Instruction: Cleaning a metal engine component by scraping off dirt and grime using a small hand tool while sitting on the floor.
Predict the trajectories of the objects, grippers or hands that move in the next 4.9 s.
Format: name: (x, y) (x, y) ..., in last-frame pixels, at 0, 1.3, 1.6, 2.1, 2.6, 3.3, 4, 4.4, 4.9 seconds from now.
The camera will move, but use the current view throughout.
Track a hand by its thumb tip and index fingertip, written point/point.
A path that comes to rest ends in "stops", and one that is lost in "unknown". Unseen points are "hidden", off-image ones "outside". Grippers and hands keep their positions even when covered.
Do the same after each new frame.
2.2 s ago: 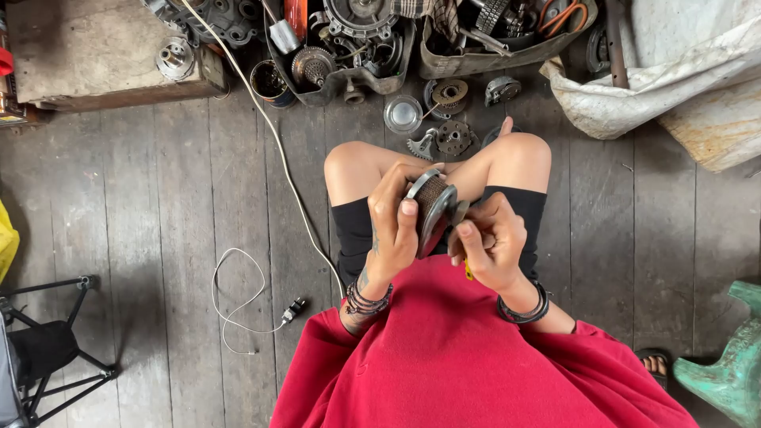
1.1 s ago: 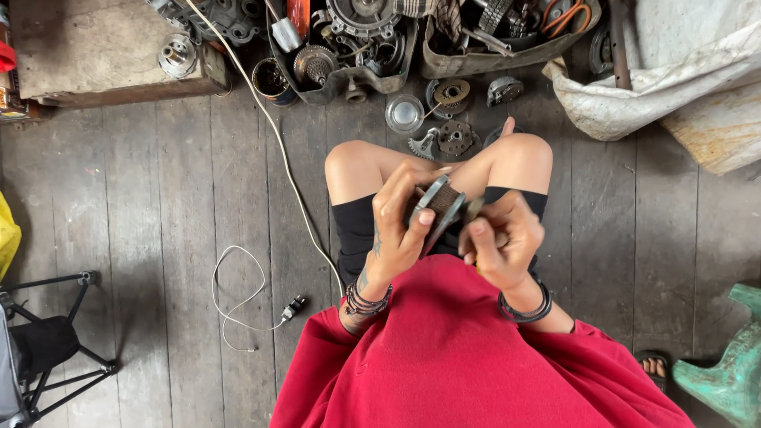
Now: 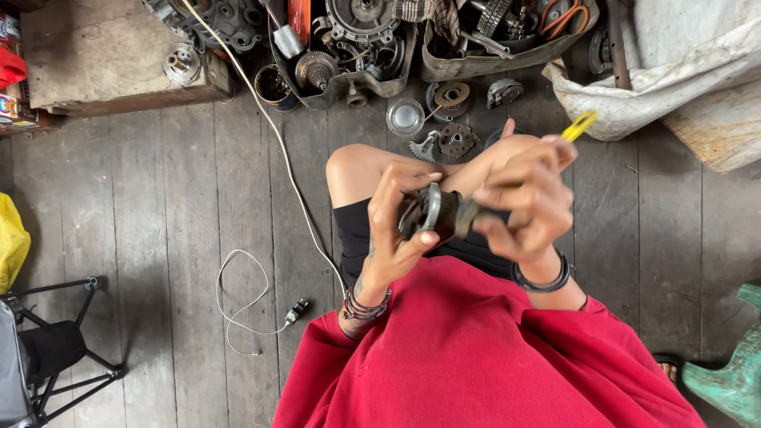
oval air filter with metal end plates: (438, 214) (420, 213) (426, 212) (431, 226) (424, 218) (426, 214) (428, 214) (436, 217) (439, 214)
yellow toothbrush: (523, 172) (478, 199) (475, 228) (475, 221) (468, 232) (470, 231) (472, 226) (475, 222) (480, 228)
left hand: (437, 242)/(437, 173) (417, 246)/(420, 173) (423, 245)/(426, 171) (429, 264)/(439, 188) (422, 254)/(433, 180) (424, 248)/(435, 172) (432, 242)/(434, 169) (436, 246)/(432, 169) (437, 240)/(431, 167)
right hand: (475, 227)/(475, 197) (472, 203)/(480, 185) (457, 222)/(464, 205) (463, 214)/(468, 210) (453, 227)/(455, 220) (453, 227)/(458, 220) (457, 221)/(460, 214) (463, 213)/(465, 210) (465, 221)/(469, 213)

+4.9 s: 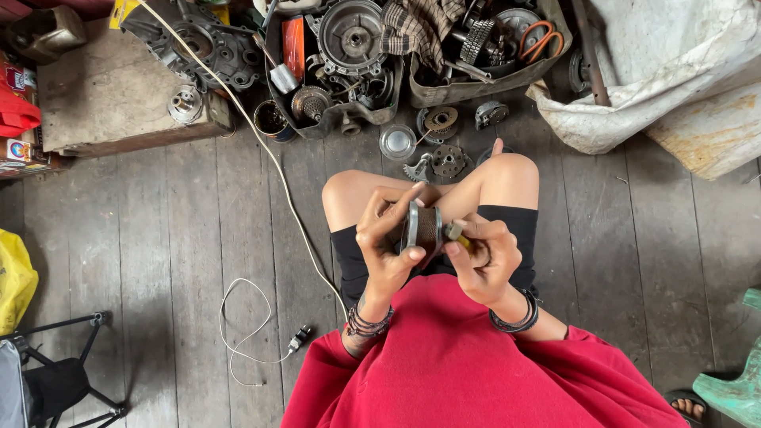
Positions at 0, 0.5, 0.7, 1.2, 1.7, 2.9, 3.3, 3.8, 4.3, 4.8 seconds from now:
oval air filter with metal end plates: (424, 232) (423, 227) (405, 220) (413, 222) (374, 212) (366, 206) (363, 216) (355, 223) (367, 229) (371, 231)
yellow toothbrush: (467, 244) (467, 233) (450, 246) (455, 243) (438, 252) (450, 252) (454, 253) (452, 255) (447, 254) (447, 250)
left hand: (423, 256)/(415, 188) (417, 240)/(421, 183) (392, 227)/(411, 177) (402, 232)/(421, 176) (343, 194)/(371, 164) (322, 199)/(346, 162) (312, 223)/(342, 172) (298, 249)/(327, 183) (307, 257)/(347, 193) (306, 256)/(354, 196)
right hand: (452, 238)/(457, 230) (455, 228)/(455, 220) (430, 244)/(436, 238) (438, 236)/(438, 229) (413, 246)/(419, 247) (416, 243)/(418, 247) (417, 246)/(423, 250) (418, 254)/(421, 255) (412, 253)/(418, 260) (410, 252)/(416, 253)

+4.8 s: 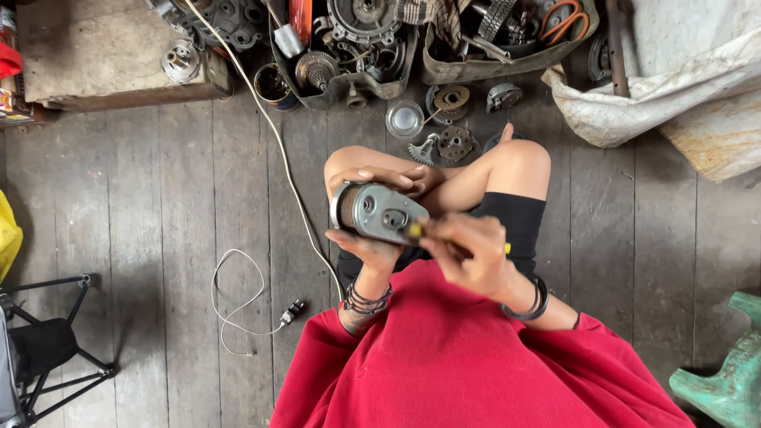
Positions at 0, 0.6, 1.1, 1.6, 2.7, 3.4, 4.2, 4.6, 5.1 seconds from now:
oval air filter with metal end plates: (380, 214) (392, 206) (394, 206) (387, 217) (409, 212) (408, 219) (424, 226) (415, 224) (426, 231)
yellow toothbrush: (459, 239) (444, 237) (449, 235) (450, 225) (452, 248) (459, 238) (479, 226) (463, 241) (523, 158)
left hand: (311, 236)/(365, 175) (333, 219)/(393, 160) (345, 211)/(401, 156) (335, 233)/(401, 170) (371, 235)/(427, 173) (376, 245)/(425, 174) (408, 255)/(438, 179) (391, 253)/(434, 180) (405, 248)/(443, 186)
right hand: (420, 238)/(426, 240) (423, 233)/(423, 230) (424, 233)/(427, 231) (428, 218)/(436, 218) (429, 242)/(431, 236) (433, 234)/(438, 230) (448, 221)/(462, 222) (444, 238)/(451, 237) (490, 175)/(477, 193)

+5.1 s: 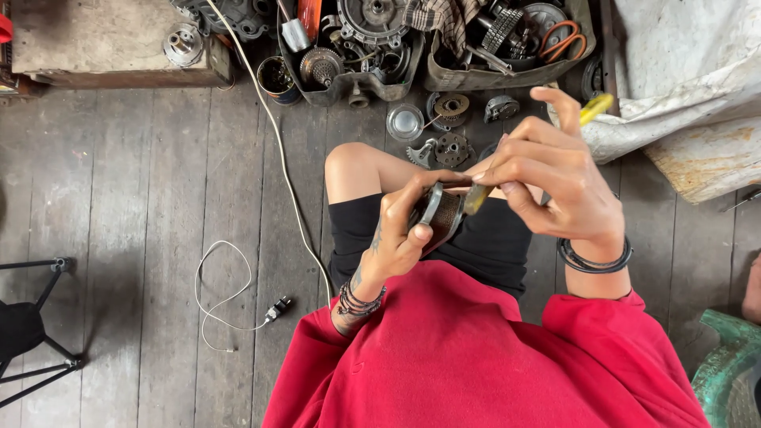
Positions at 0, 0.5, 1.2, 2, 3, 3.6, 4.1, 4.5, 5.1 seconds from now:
oval air filter with metal end plates: (440, 218) (448, 218) (459, 221) (450, 207) (446, 217) (418, 210) (413, 203) (430, 216) (430, 217)
yellow toothbrush: (537, 152) (523, 159) (560, 140) (573, 152) (501, 146) (473, 162) (457, 212) (473, 203) (473, 210)
left hand: (421, 230)/(457, 177) (432, 228)/(458, 151) (442, 237)/(469, 156) (442, 221)/(452, 142) (445, 255)/(431, 141) (413, 248)/(401, 138) (404, 238)/(406, 128) (421, 255)/(439, 144) (421, 257)/(440, 143)
right hand: (504, 167)/(490, 184) (489, 209)/(469, 220) (498, 209)/(496, 212) (497, 216)/(479, 234) (486, 172)/(474, 184) (482, 147)/(459, 151) (447, 212)/(439, 195) (473, 201)/(465, 192) (471, 207)/(465, 197)

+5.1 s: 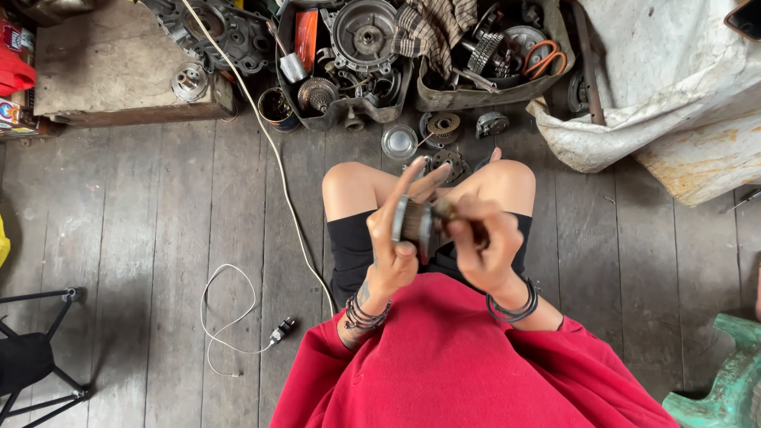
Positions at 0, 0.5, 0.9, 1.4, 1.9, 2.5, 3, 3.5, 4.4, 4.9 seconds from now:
oval air filter with metal end plates: (414, 225) (412, 225) (404, 220) (414, 224) (411, 223) (426, 222) (403, 216) (413, 212) (418, 213) (391, 214)
yellow toothbrush: (460, 219) (454, 236) (443, 248) (459, 224) (450, 240) (470, 220) (443, 241) (454, 224) (455, 228) (459, 229)
left hand: (405, 261)/(422, 157) (396, 257)/(416, 154) (380, 245)/(402, 146) (394, 248)/(412, 146) (386, 248)/(409, 149) (409, 247)/(431, 153) (380, 230)/(404, 142) (389, 232)/(413, 140) (394, 224)/(428, 145) (344, 222)/(384, 153)
right hand: (457, 216)/(452, 207) (444, 236)/(442, 225) (430, 248)/(426, 240) (448, 223)/(444, 212) (439, 241)/(436, 228) (460, 219)/(458, 210) (429, 240)/(424, 232) (441, 223)/(435, 213) (445, 223)/(441, 215) (449, 226)/(443, 220)

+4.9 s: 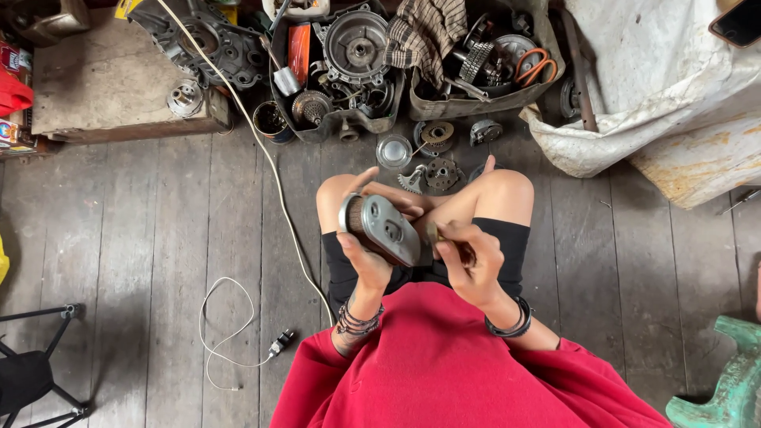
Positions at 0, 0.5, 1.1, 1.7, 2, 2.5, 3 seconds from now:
oval air filter with metal end plates: (380, 229) (393, 229) (401, 230) (407, 226) (411, 228) (400, 225) (418, 231)
left hand: (333, 240)/(372, 168) (352, 243)/(397, 172) (367, 241)/(411, 165) (372, 232)/(426, 164) (373, 232)/(438, 168) (361, 233)/(410, 160) (402, 226)/(436, 168)
right hand: (439, 239)/(433, 233) (427, 251)/(422, 246) (429, 250)/(424, 244) (429, 246)/(427, 237) (435, 244)/(434, 233) (427, 236)/(427, 238) (450, 240)/(447, 229)

